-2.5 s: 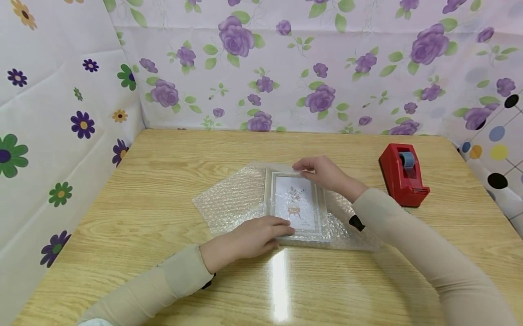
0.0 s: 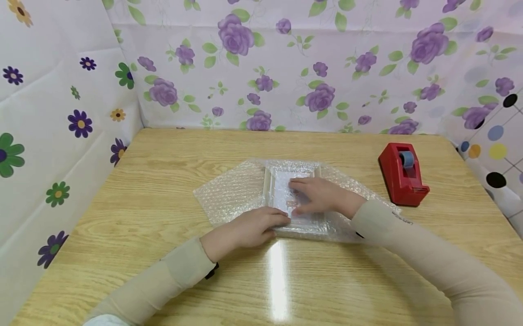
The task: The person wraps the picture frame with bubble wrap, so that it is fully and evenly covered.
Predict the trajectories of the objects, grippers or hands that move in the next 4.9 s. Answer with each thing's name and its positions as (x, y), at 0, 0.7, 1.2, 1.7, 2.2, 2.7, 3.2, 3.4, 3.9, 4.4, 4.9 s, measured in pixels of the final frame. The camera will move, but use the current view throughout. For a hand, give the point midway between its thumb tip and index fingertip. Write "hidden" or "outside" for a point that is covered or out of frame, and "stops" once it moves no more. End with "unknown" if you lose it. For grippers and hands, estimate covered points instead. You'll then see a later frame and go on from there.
left hand: (279, 225) (280, 223) (280, 223) (281, 223) (268, 215) (229, 198) (210, 195) (207, 198) (202, 206) (208, 209) (221, 210)

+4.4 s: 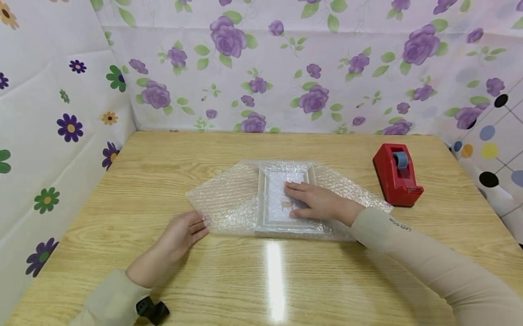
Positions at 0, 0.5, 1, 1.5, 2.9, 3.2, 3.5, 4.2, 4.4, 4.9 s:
clear bubble wrap sheet: (283, 199) (283, 199) (283, 198) (285, 199) (291, 198) (293, 199) stops
left hand: (203, 213) (215, 214) (222, 219) (231, 220) (250, 218) (253, 219) (252, 220) (251, 218) (252, 219) (252, 214)

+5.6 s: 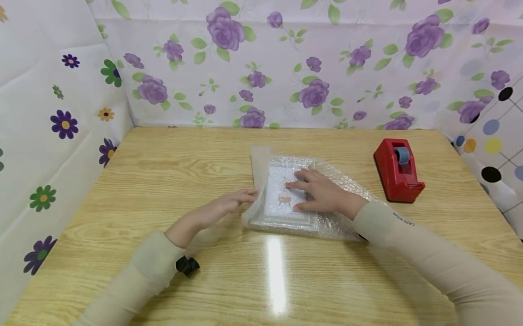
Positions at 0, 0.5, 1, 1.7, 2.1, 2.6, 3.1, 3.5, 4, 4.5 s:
left hand: (248, 201) (251, 199) (250, 180) (253, 178) (256, 179) (261, 179) (262, 180) (265, 181) stops
right hand: (286, 196) (286, 196) (286, 196) (287, 196) (287, 196) (286, 194) (291, 194) (301, 193) (299, 183) (297, 169)

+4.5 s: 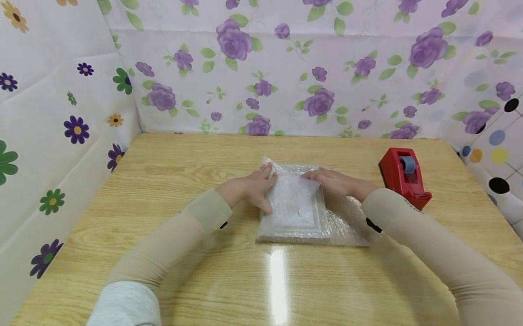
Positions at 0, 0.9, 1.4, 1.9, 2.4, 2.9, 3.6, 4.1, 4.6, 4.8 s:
left hand: (271, 191) (271, 190) (275, 187) (277, 192) (277, 193) (277, 188) (281, 184) stops
right hand: (302, 175) (308, 190) (309, 191) (305, 192) (302, 190) (296, 188) (295, 189) (270, 222) (273, 233) (276, 234)

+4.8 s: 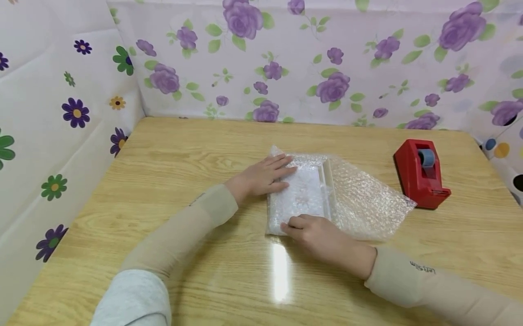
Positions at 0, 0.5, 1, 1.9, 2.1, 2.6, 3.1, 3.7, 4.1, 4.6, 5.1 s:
left hand: (289, 176) (293, 186) (293, 189) (297, 195) stops
right hand: (284, 229) (286, 236) (317, 218) (389, 212) (392, 216) (378, 229) (368, 229) (351, 231) (345, 231) (342, 235) (348, 232)

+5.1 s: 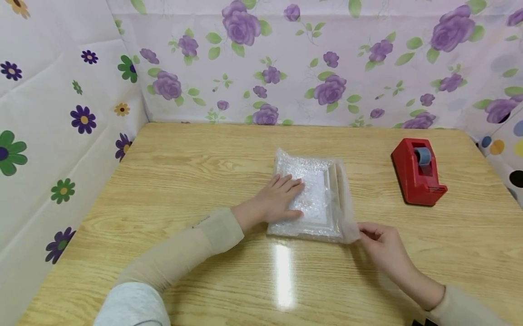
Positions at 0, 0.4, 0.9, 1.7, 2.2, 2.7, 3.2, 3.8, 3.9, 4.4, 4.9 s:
left hand: (300, 197) (301, 198) (301, 198) (296, 192) (296, 193) (292, 191) (293, 196) (291, 194) (290, 194) (286, 195) (285, 195)
right hand: (347, 229) (344, 222) (341, 206) (332, 208) (330, 208) (331, 208) (329, 208) (330, 208) (330, 208) (326, 208) (323, 210)

